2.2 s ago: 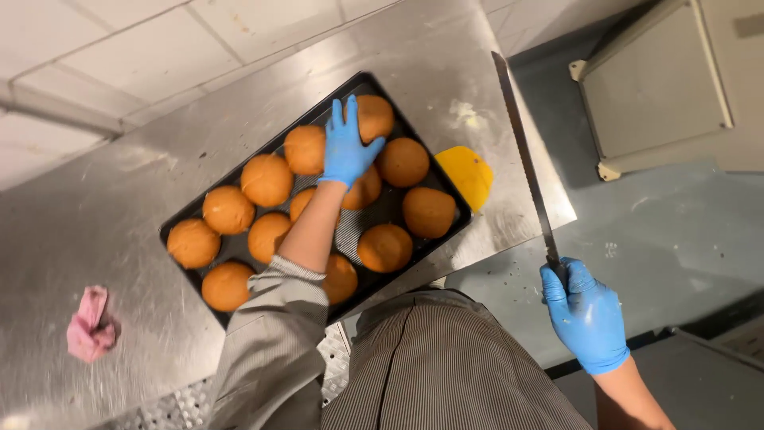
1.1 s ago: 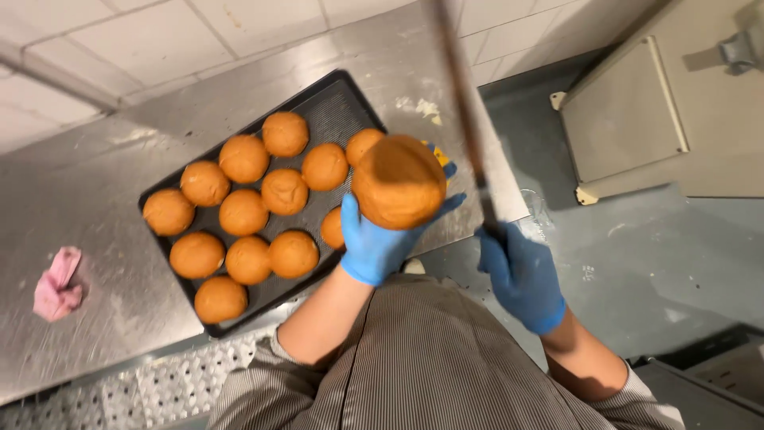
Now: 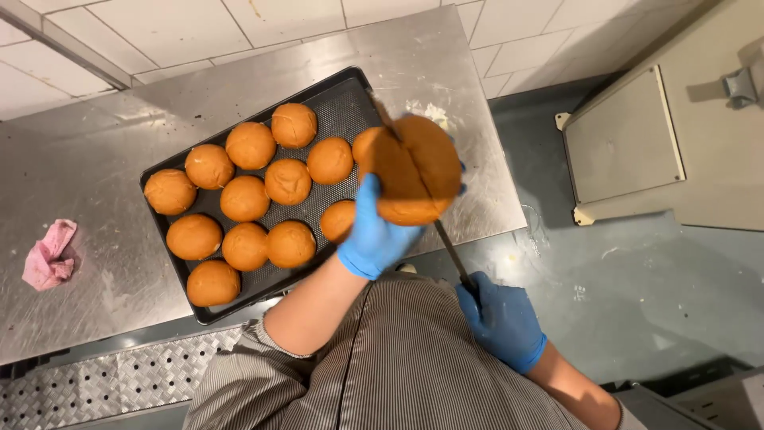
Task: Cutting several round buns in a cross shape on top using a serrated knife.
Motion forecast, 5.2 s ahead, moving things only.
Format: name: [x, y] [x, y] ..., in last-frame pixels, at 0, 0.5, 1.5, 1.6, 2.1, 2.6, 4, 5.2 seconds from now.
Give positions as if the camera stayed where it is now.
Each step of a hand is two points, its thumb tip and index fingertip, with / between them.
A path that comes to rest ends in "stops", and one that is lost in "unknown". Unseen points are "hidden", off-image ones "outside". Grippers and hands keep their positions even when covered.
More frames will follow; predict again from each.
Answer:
serrated knife with black handle: [427, 201] [420, 183] [423, 162] [426, 197] [423, 207] [434, 161] [459, 125] [194, 180]
round golden bun: [412, 170] [422, 187] [436, 185] [408, 168] [410, 189] [427, 166] [369, 88] [351, 96]
round golden bun: [193, 236] [193, 236] [193, 236] [193, 236] [193, 236] [193, 236] [193, 236] [184, 222]
left hand: [369, 168]/[420, 145] [352, 171]/[419, 161] [386, 174]/[431, 160] [357, 158]/[411, 131] [357, 169]/[416, 158] [384, 154]/[428, 139] [351, 79]/[347, 73] [210, 231]/[159, 215]
right hand: [460, 287]/[466, 281] [473, 280]/[479, 271] [471, 270]/[483, 268] [474, 282]/[483, 279] [498, 285]/[514, 281] [477, 272]/[485, 267] [479, 199]/[483, 195] [244, 210]/[253, 205]

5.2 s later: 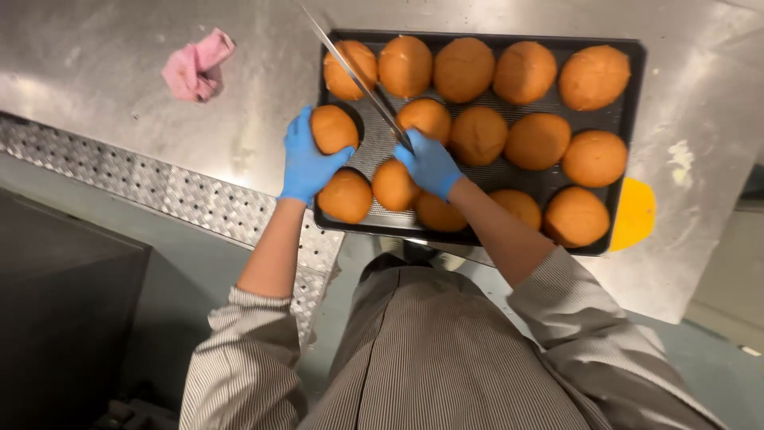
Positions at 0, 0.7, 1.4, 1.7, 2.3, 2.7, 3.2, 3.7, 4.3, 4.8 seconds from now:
serrated knife with black handle: [364, 86] [483, 113] [430, 190] [438, 206] [415, 214] [450, 220] [452, 222] [439, 225] [463, 186] [472, 166]
round golden bun: [332, 129] [358, 190] [420, 254] [436, 284] [388, 293] [398, 258] [438, 267] [407, 343] [419, 297] [445, 278]
left hand: [350, 151]/[309, 105] [375, 235]/[347, 151] [380, 209]/[439, 185] [395, 210]/[455, 188] [349, 223]/[417, 199] [370, 183]/[421, 165] [394, 175]/[451, 173] [365, 185]/[440, 161] [394, 184]/[452, 168] [406, 179]/[465, 172]
right hand: [397, 150]/[406, 149] [429, 176]/[426, 159] [453, 330]/[467, 321] [458, 330]/[474, 327] [442, 340]/[447, 338] [467, 365]/[480, 360] [466, 345]/[482, 350] [455, 339]/[468, 338] [458, 338]/[469, 333] [453, 315]/[464, 319]

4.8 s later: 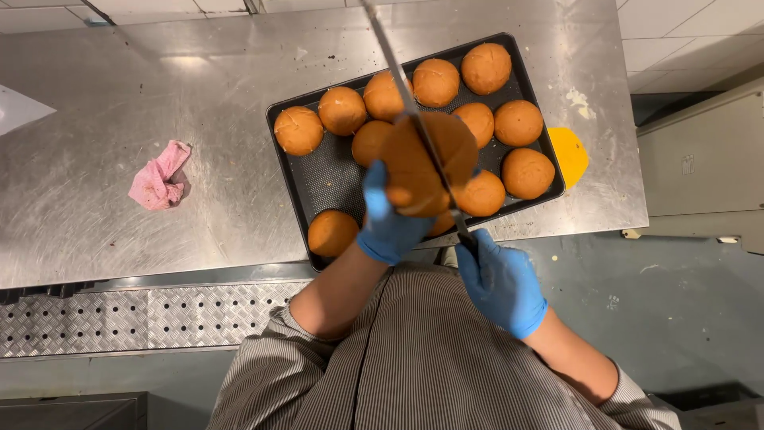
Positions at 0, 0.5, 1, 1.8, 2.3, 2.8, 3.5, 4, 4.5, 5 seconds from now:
serrated knife with black handle: [423, 131] [402, 168] [476, 148] [495, 151] [585, 125] [461, 108] [445, 142] [435, 163] [463, 189] [470, 145]
round golden bun: [427, 162] [388, 152] [330, 180] stops
round golden bun: [371, 142] [371, 142] [371, 142] [391, 131] [753, 168] [587, 126] [518, 145] [490, 145] [478, 149] [486, 150]
left hand: [377, 160]/[420, 141] [342, 156]/[387, 133] [317, 182]/[303, 166] [354, 146]/[341, 128] [522, 222]/[503, 113] [392, 151]/[437, 118] [408, 163]/[457, 149] [425, 160]/[433, 146] [405, 152]/[447, 136] [413, 137]/[454, 123]
right hand: [461, 255]/[472, 256] [447, 260]/[457, 257] [506, 246]/[516, 247] [510, 237]/[515, 234] [536, 196]/[526, 192] [515, 239]/[526, 220] [490, 247]/[506, 240] [497, 260]/[496, 254] [541, 267]/[560, 258] [519, 257]/[530, 246]

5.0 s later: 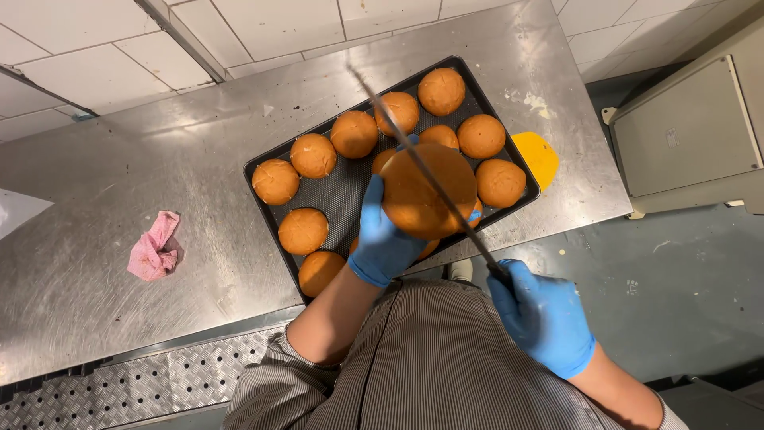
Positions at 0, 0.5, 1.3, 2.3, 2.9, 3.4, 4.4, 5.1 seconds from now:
serrated knife with black handle: [430, 179] [415, 163] [426, 221] [419, 186] [413, 182] [491, 155] [545, 134] [539, 115]
round golden bun: [429, 191] [435, 195] [402, 195] [403, 162] [410, 172] [339, 193] stops
round golden bun: [382, 162] [382, 162] hidden hidden hidden [390, 164] [432, 169] [471, 178]
round golden bun: [438, 139] [438, 139] [438, 139] [438, 139] [438, 139] [438, 139] [486, 175] [476, 161]
left hand: [378, 176]/[417, 158] [392, 187]/[424, 164] [362, 170]/[408, 152] [357, 159]/[401, 139] [374, 171]/[375, 154] [389, 190]/[369, 157] [437, 180]/[416, 153] [441, 156]/[481, 139]
right hand: [491, 281]/[499, 270] [475, 269]/[491, 269] [508, 293]/[521, 288] [468, 280]/[477, 275] [467, 266]/[478, 263] [517, 252]/[524, 249] [501, 186]/[503, 187] [536, 229]/[538, 225]

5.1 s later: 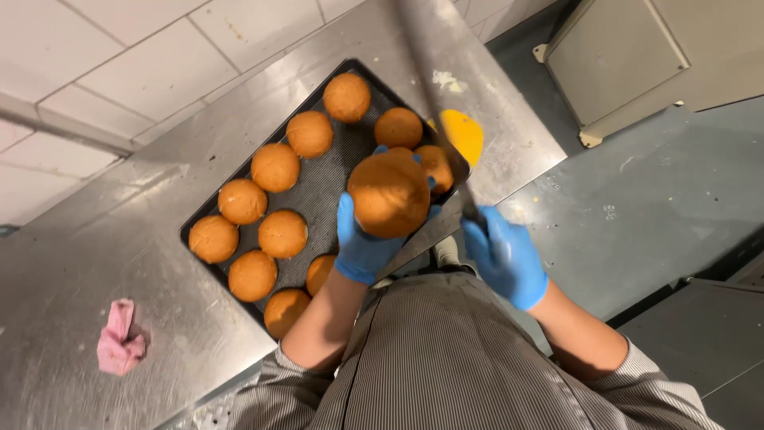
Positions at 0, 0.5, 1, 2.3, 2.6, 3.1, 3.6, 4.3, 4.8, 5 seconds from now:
serrated knife with black handle: [436, 113] [360, 158] [366, 189] [371, 209] [363, 205] [366, 250] [322, 194] [341, 191] [389, 178] [446, 155]
round golden bun: [388, 195] [388, 200] [352, 194] [331, 195] [342, 199] [304, 240] [330, 224] [350, 223] [339, 187] [335, 195]
left hand: [348, 185]/[387, 153] [354, 203]/[385, 168] [315, 192]/[357, 163] [288, 198]/[335, 168] [316, 210]/[345, 194] [251, 224]/[310, 193] [297, 219]/[327, 187] [318, 224]/[351, 186] [320, 187]/[319, 171] [324, 186]/[299, 171]
right hand: [465, 227]/[467, 220] [439, 256]/[448, 248] [437, 274]/[447, 263] [445, 288]/[456, 280] [435, 282]/[445, 274] [436, 293]/[446, 284] [401, 288]/[408, 280] [409, 279]/[418, 271] [439, 266]/[446, 257] [479, 254]/[486, 250]

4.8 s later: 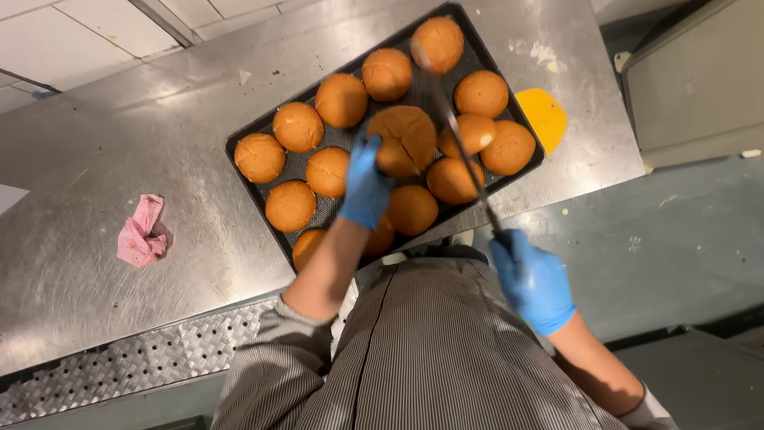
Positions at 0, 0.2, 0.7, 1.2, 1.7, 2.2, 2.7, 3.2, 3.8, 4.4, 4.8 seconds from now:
serrated knife with black handle: [460, 143] [528, 132] [696, 129] [651, 87] [497, 163] [510, 187] [502, 200] [525, 213] [531, 185] [513, 166] [522, 201]
round golden bun: [401, 141] [385, 151] [369, 156] stops
round golden bun: [469, 135] [469, 135] [460, 129] [556, 179] [511, 190] [528, 200] [541, 218] [530, 208] [531, 198] [539, 193] [534, 197]
left hand: [377, 138]/[376, 121] [371, 140]/[350, 118] [459, 136]/[441, 102] [482, 173]/[532, 145] [460, 193]/[495, 160] [486, 201]/[507, 168] [480, 217]/[512, 162] [464, 192]/[513, 170] [471, 193]/[515, 166] [488, 189]/[523, 165] [443, 193]/[512, 158]
right hand: [492, 246]/[500, 239] [537, 243]/[543, 241] [608, 233]/[608, 231] [597, 186]/[590, 183] [580, 269]/[588, 259] [573, 286]/[580, 276] [587, 288]/[585, 291] [617, 284]/[643, 283] [609, 286]/[621, 278] [577, 274]/[586, 268] [591, 283]/[601, 275]

